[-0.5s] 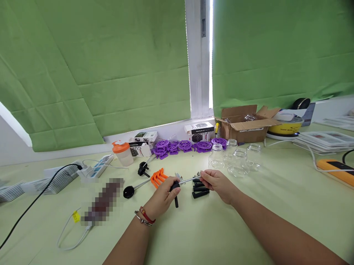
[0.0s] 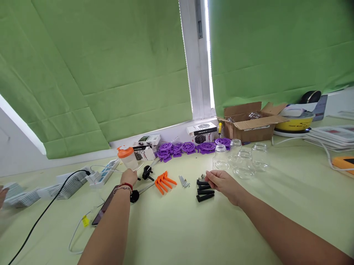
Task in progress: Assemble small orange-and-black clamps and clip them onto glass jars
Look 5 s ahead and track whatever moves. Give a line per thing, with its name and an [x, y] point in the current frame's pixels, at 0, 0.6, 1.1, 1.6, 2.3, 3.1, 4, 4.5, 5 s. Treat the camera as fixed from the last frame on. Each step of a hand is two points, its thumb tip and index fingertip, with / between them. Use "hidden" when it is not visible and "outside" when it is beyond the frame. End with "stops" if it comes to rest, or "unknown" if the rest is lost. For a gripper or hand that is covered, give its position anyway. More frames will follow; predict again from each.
black round knob with metal rod: [134, 196] [134, 196] [136, 194] [129, 194] [171, 182] [176, 186] stops
left hand: [136, 169]/[134, 170] [138, 175]/[136, 176] [141, 196]/[140, 190] [136, 197]/[134, 195] [180, 184]/[179, 183] [185, 190]/[183, 188] stops
right hand: [205, 171]/[207, 182] [206, 172]/[207, 183] [198, 178]/[196, 180] [186, 180]/[185, 182] [204, 177]/[205, 177] [202, 185]/[202, 183] [202, 185]/[203, 183] [203, 183]/[204, 182] [201, 178]/[207, 187]

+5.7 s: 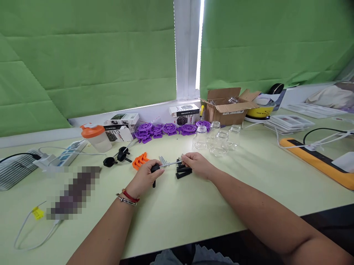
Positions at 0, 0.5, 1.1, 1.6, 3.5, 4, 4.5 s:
black round knob with metal rod: [155, 168] [155, 168] [155, 169] [154, 168] [101, 169] [107, 171] hidden
left hand: [165, 169]/[164, 168] [165, 170]/[164, 169] [165, 169]/[164, 169] [165, 169]/[163, 168] [112, 168]/[108, 171] [116, 172]/[111, 175] [126, 156]/[120, 157]
right hand: [182, 157]/[185, 165] [180, 159]/[183, 162] [181, 159]/[183, 163] [181, 158]/[182, 161] [191, 144]/[191, 153] [192, 145]/[192, 153] [190, 164]/[188, 165]

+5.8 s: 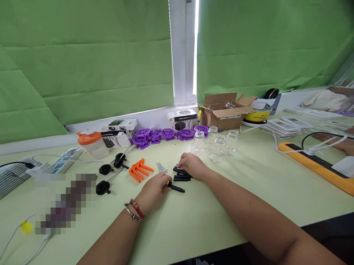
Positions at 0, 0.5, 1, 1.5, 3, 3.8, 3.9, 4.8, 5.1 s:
black L-shaped clamp piece: [176, 188] [174, 190] [166, 186] [164, 180] [172, 185] stops
left hand: [168, 188]/[173, 185] [167, 191]/[172, 191] [164, 184]/[168, 179] [166, 183]/[168, 180] [175, 191]/[176, 186] stops
right hand: [181, 167]/[177, 169] [181, 168]/[178, 169] [182, 167]/[179, 169] [180, 168]/[177, 170] [176, 172]/[172, 176] [173, 181]/[167, 186] [175, 177]/[169, 181] [184, 166]/[183, 165] [184, 167]/[182, 168]

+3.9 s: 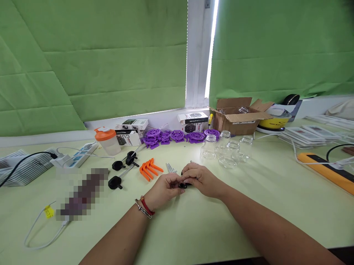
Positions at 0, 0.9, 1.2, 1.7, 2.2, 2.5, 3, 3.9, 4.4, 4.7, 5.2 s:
black L-shaped clamp piece: [183, 185] [185, 187] [184, 187] [183, 187] [183, 185] [183, 185] [182, 186] [161, 190] [141, 191] [139, 192] [139, 188]
black L-shaped clamp piece: [192, 182] [192, 182] [192, 182] [192, 182] [192, 182] [192, 182] [192, 182] [192, 182] [192, 182] [190, 182] [185, 180]
left hand: [185, 192]/[186, 187] [185, 192]/[187, 188] [185, 193]/[187, 188] [186, 192]/[187, 187] [186, 191]/[186, 186] [186, 192]/[186, 186] [186, 194]/[187, 188] [166, 184]/[164, 181] [138, 182]/[138, 182] [137, 181]/[138, 181] [185, 188]/[184, 179]
right hand: [186, 178]/[181, 181] [194, 168]/[193, 167] [194, 169]/[192, 170] [193, 167]/[193, 166] [191, 177]/[189, 174] [191, 180]/[186, 178] [190, 181]/[188, 181] [196, 167]/[191, 169] [196, 172]/[194, 173] [197, 182]/[195, 180] [190, 185]/[189, 185]

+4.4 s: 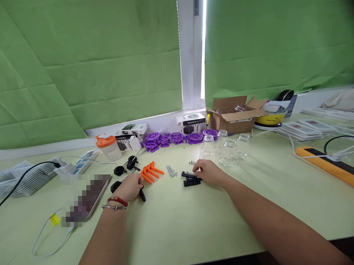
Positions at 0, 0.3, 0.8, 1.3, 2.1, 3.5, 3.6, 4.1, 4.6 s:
black L-shaped clamp piece: [192, 183] [190, 183] [184, 181] [180, 186] [183, 185] [183, 184] [183, 184] [184, 186] [171, 190]
left hand: [140, 186]/[140, 186] [139, 185]/[139, 185] [186, 189]/[184, 180] [184, 183]/[180, 185] [186, 185]/[185, 184] [186, 186]/[187, 184] [186, 187]/[188, 184] [186, 186]/[187, 186] [175, 187]/[174, 185]
right hand: [196, 173]/[194, 174] [197, 183]/[195, 181] [190, 185]/[190, 186] [193, 169]/[189, 168] [187, 170]/[185, 172] [191, 179]/[185, 181] [191, 179]/[184, 183] [187, 182]/[186, 185] [190, 174]/[186, 176]

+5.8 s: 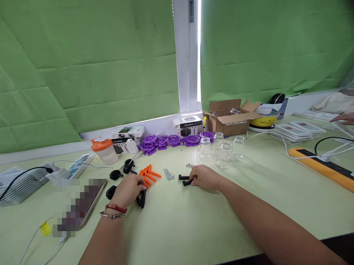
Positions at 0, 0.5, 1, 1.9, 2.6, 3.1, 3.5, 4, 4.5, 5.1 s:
black L-shaped clamp piece: [188, 183] [178, 185] stops
left hand: [146, 186]/[145, 189] [184, 185]/[181, 185] [184, 186]/[182, 186] [184, 188]/[183, 186] stops
right hand: [193, 183]/[191, 183] [188, 170]/[184, 172] [188, 175]/[184, 179] [191, 171]/[187, 173] [190, 166]/[187, 166] [193, 168]/[191, 165] [192, 168]/[191, 166] [193, 167]/[193, 168] [186, 175]/[182, 173] [183, 184]/[181, 187]

